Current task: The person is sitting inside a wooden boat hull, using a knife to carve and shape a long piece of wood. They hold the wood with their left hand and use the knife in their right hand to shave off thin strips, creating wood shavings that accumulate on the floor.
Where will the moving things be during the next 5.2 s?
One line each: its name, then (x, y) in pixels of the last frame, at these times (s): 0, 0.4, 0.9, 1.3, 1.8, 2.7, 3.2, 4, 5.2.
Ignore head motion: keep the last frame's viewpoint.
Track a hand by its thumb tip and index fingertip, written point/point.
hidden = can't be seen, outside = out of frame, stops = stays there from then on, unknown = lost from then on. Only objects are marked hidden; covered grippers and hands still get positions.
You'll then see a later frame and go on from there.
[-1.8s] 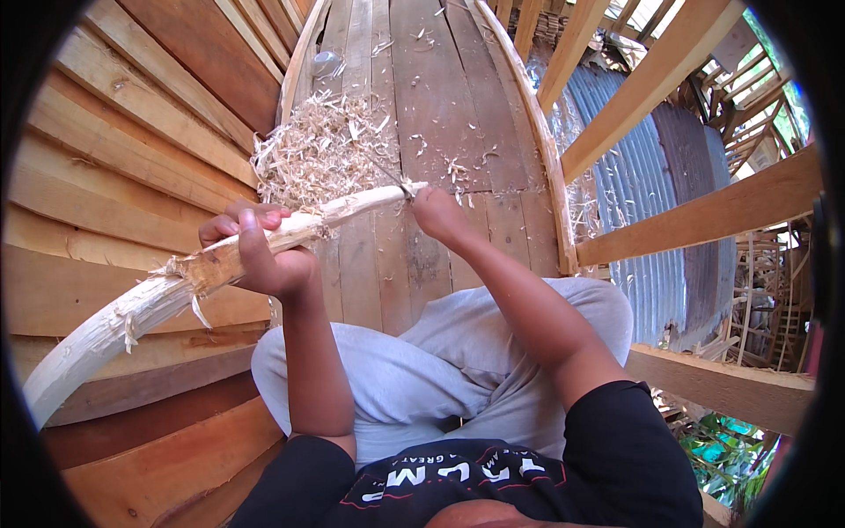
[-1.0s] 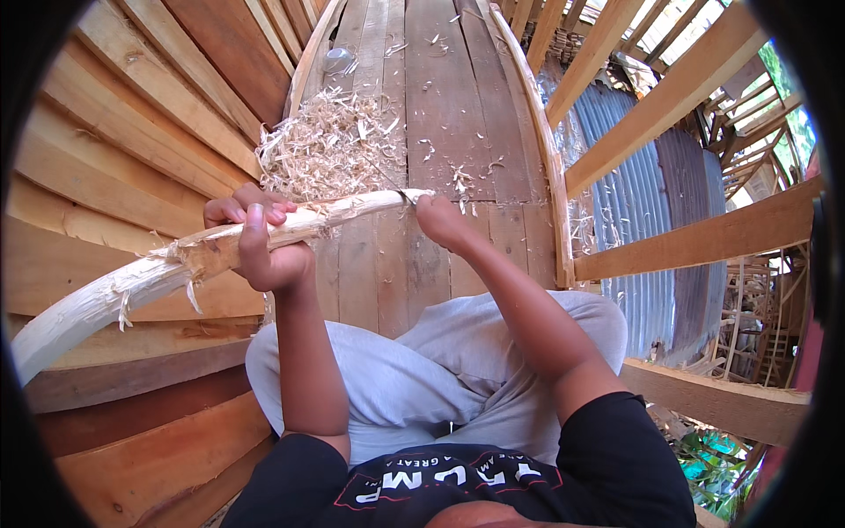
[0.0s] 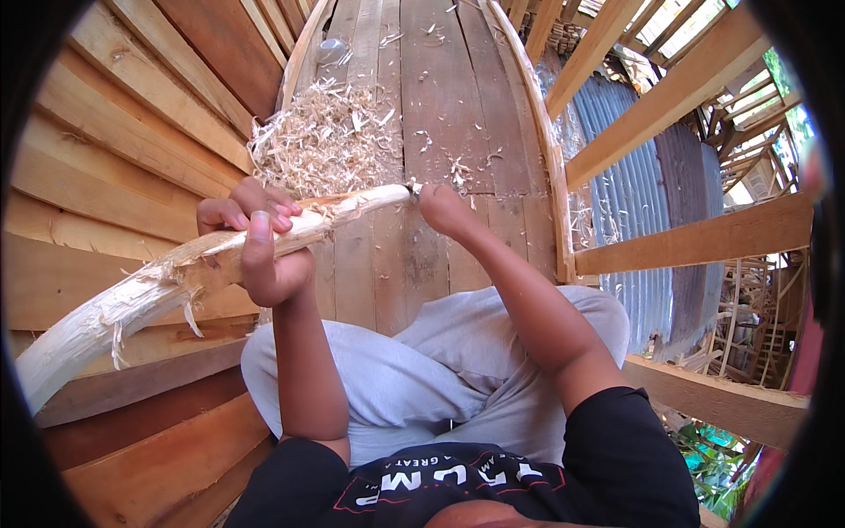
long peeled wooden stick: (222, 257) (217, 257) (211, 271) (215, 269) (221, 257) (187, 267) (192, 264) (169, 259) (167, 251)
carving knife: (411, 189) (405, 185) (364, 193) (391, 195) (433, 189) (483, 153) (490, 160) (503, 170) (503, 170)
left hand: (261, 222)/(238, 217) (252, 217)/(233, 212) (245, 232)/(222, 227) (250, 233)/(229, 229) (255, 220)/(234, 213) (161, 246)/(157, 243) (167, 251)/(162, 245) (190, 222)/(180, 222) (194, 219)/(185, 219)
right hand: (426, 190)/(430, 205) (425, 189)/(425, 200) (409, 193)/(411, 209) (413, 195)/(412, 210) (449, 201)/(453, 208) (492, 182)/(497, 179) (473, 158)/(470, 128) (470, 193)/(472, 193) (466, 186)/(467, 189)

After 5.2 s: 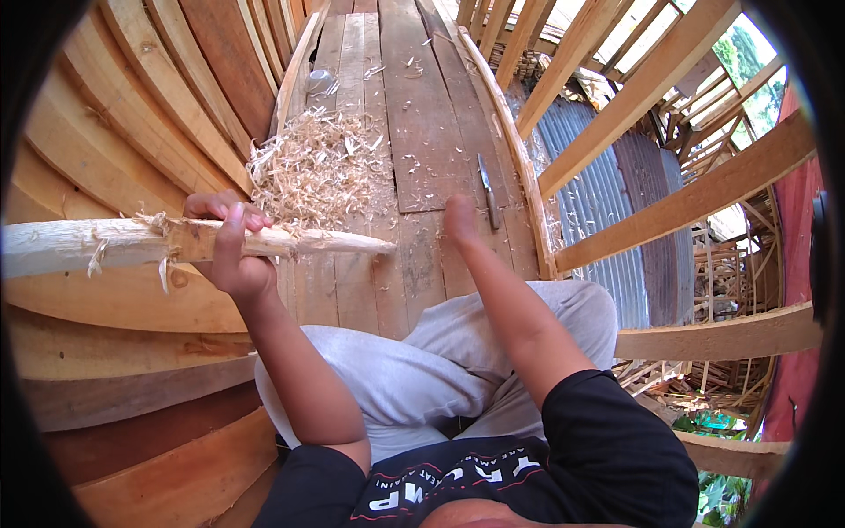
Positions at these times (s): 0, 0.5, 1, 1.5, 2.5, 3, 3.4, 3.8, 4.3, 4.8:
long peeled wooden stick: (201, 240) (196, 244) (182, 256) (192, 252) (193, 250) (223, 240) (261, 219) (266, 212) (231, 222) (225, 222)
left hand: (234, 209)/(222, 209) (229, 211)/(216, 213) (217, 226)/(205, 224) (224, 224)/(213, 218) (228, 225)/(218, 220) (225, 226)/(215, 221) (245, 206)/(232, 197) (255, 201)/(241, 191) (246, 206)/(232, 197) (222, 217)/(213, 209)
right hand: (449, 205)/(449, 208) (429, 219)/(429, 215) (422, 177)/(422, 171) (463, 204)/(461, 205) (456, 163)/(470, 152) (406, 164)/(404, 156) (490, 135)/(488, 137) (472, 122)/(471, 121) (400, 127)/(393, 117) (397, 84)/(390, 87)

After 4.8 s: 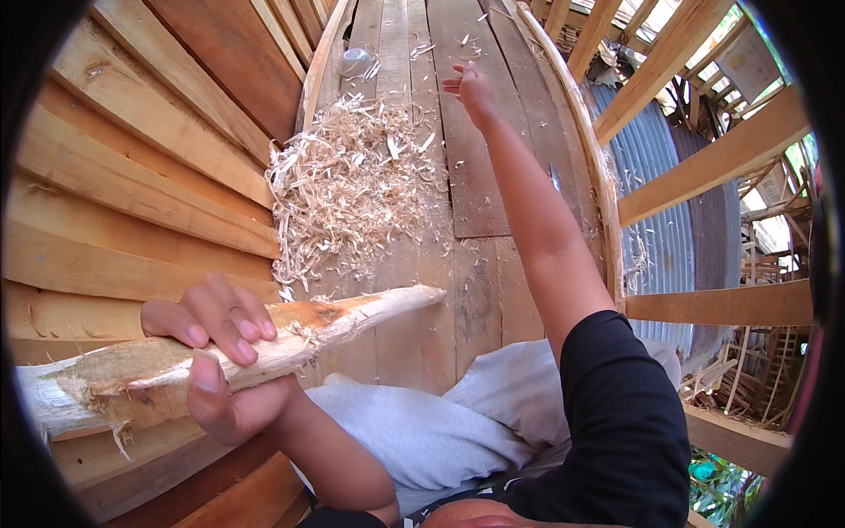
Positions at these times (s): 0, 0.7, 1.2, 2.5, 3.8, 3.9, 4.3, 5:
long peeled wooden stick: (211, 362) (176, 365) (157, 451) (155, 486) (184, 397) (196, 388) (254, 375) (245, 323)
carving knife: (554, 180) (554, 180) (554, 180) (554, 180) (568, 203) (546, 198) (471, 224) (451, 213)
left hand: (203, 365)/(192, 333) (224, 337)/(208, 327) (184, 439)/(165, 409) (161, 480)/(137, 444) (237, 377)/(213, 355) (256, 358)/(231, 344) (356, 321)/(324, 316) (297, 272)/(279, 269)
right hand: (465, 66)/(455, 69) (444, 177)/(445, 161) (461, 216)/(487, 202) (468, 350)/(434, 341) (567, 228)/(573, 228) (556, 221)/(558, 224) (498, 249)/(497, 234) (491, 226)/(485, 246)

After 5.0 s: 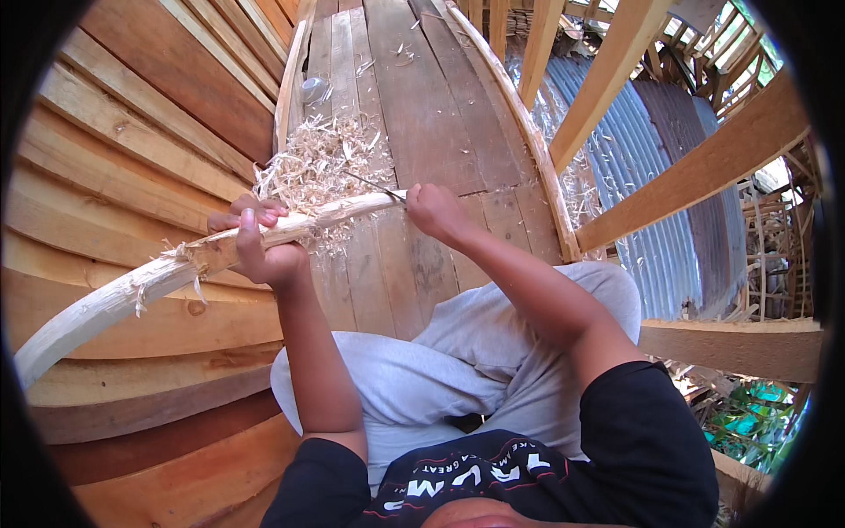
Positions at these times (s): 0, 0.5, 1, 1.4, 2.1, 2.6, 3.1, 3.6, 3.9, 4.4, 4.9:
long peeled wooden stick: (222, 251) (228, 264) (232, 262) (235, 263) (222, 267) stops
carving knife: (387, 191) (354, 207) (382, 189) (391, 192) (352, 199) (352, 207) (360, 205) (392, 195) (383, 195) (394, 196) (425, 175)
left hand: (247, 217)/(239, 220) (254, 227)/(245, 228) (257, 229)/(245, 230) (260, 228)/(254, 233) (251, 230)/(240, 233) (249, 232)/(239, 234) (248, 235)/(236, 234) (244, 236)/(242, 241) (242, 232)/(241, 237) (246, 237)/(242, 239) (246, 237)/(236, 236)
right hand: (413, 191)/(419, 211) (399, 188)/(412, 211) (418, 185)/(425, 207) (423, 183)/(431, 205) (397, 200)/(410, 216) (399, 205)/(414, 214) (401, 207)/(415, 215) (417, 204)/(430, 213) (406, 209)/(420, 218) (420, 202)/(434, 210) (441, 185)/(453, 188)

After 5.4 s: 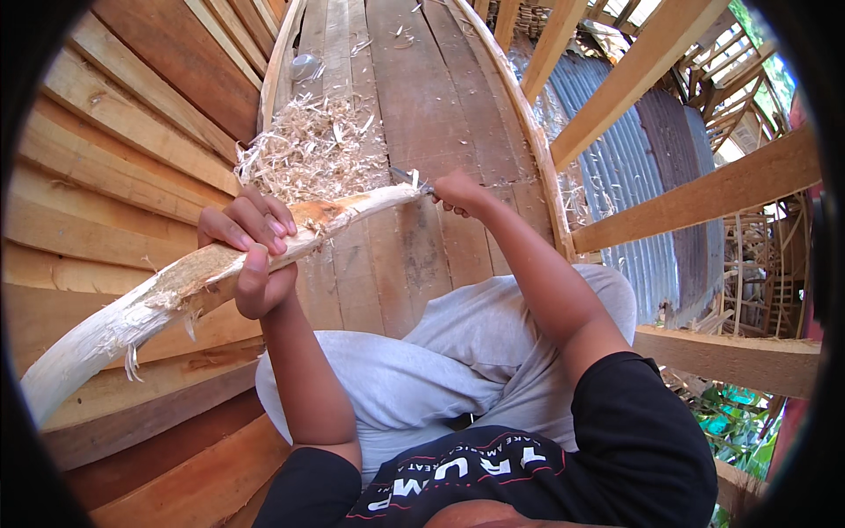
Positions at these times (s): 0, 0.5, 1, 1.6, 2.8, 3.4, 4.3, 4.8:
long peeled wooden stick: (215, 269) (216, 271) (214, 272) (201, 287) (202, 249) (214, 259) stops
carving knife: (421, 186) (409, 183) (417, 188) (527, 126) (394, 176) (364, 190) (390, 187) (368, 190)
left hand: (259, 250)/(241, 241) (255, 251)/(239, 239) (245, 249)/(232, 240) (229, 270)/(215, 259) (244, 224)/(217, 206) (269, 225)/(247, 224) (279, 229)/(253, 224) (271, 232)/(247, 226)
right hand: (439, 191)/(439, 200) (421, 188)/(431, 205) (417, 184)/(434, 201) (500, 129)/(487, 145) (405, 188)/(414, 186) (388, 183)/(396, 206) (408, 182)/(409, 201) (392, 186)/(397, 202)

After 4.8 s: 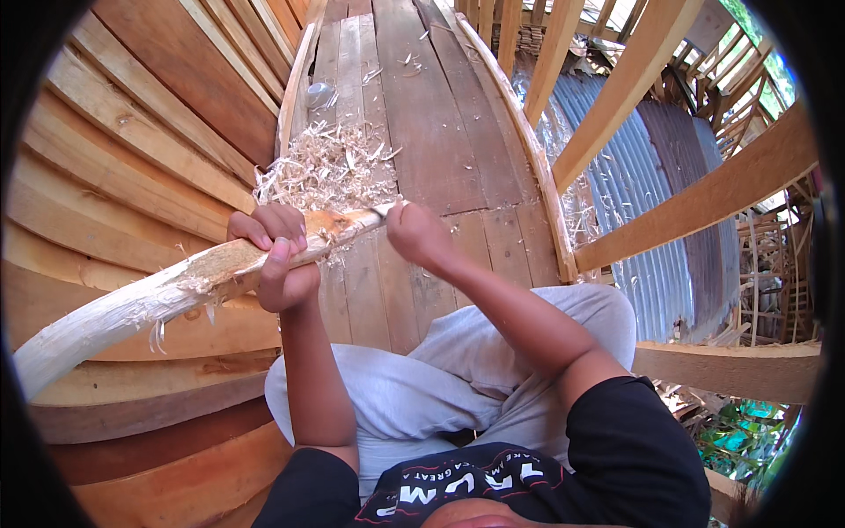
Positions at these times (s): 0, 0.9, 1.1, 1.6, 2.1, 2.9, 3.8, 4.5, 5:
long peeled wooden stick: (231, 267) (229, 257) (228, 263) (224, 265) (231, 275) (237, 265) (229, 264) (214, 270) (224, 261)
carving knife: (378, 213) (397, 200) (388, 206) (392, 207) (365, 210) (422, 203) (409, 202) (384, 204) (417, 200)
left hand: (282, 245)/(261, 240) (273, 234)/(255, 231) (277, 236)/(258, 235) (249, 232)/(237, 236) (267, 237)/(249, 238) (276, 233)/(257, 234) (263, 234)/(248, 236) stops
right hand: (400, 208)/(406, 224) (408, 213)/(415, 231) (418, 206)/(422, 222) (410, 203)/(416, 225) (409, 203)/(413, 224) (432, 210)/(437, 220) (423, 205)/(429, 224) (401, 206)/(410, 220) (417, 209)/(428, 224)

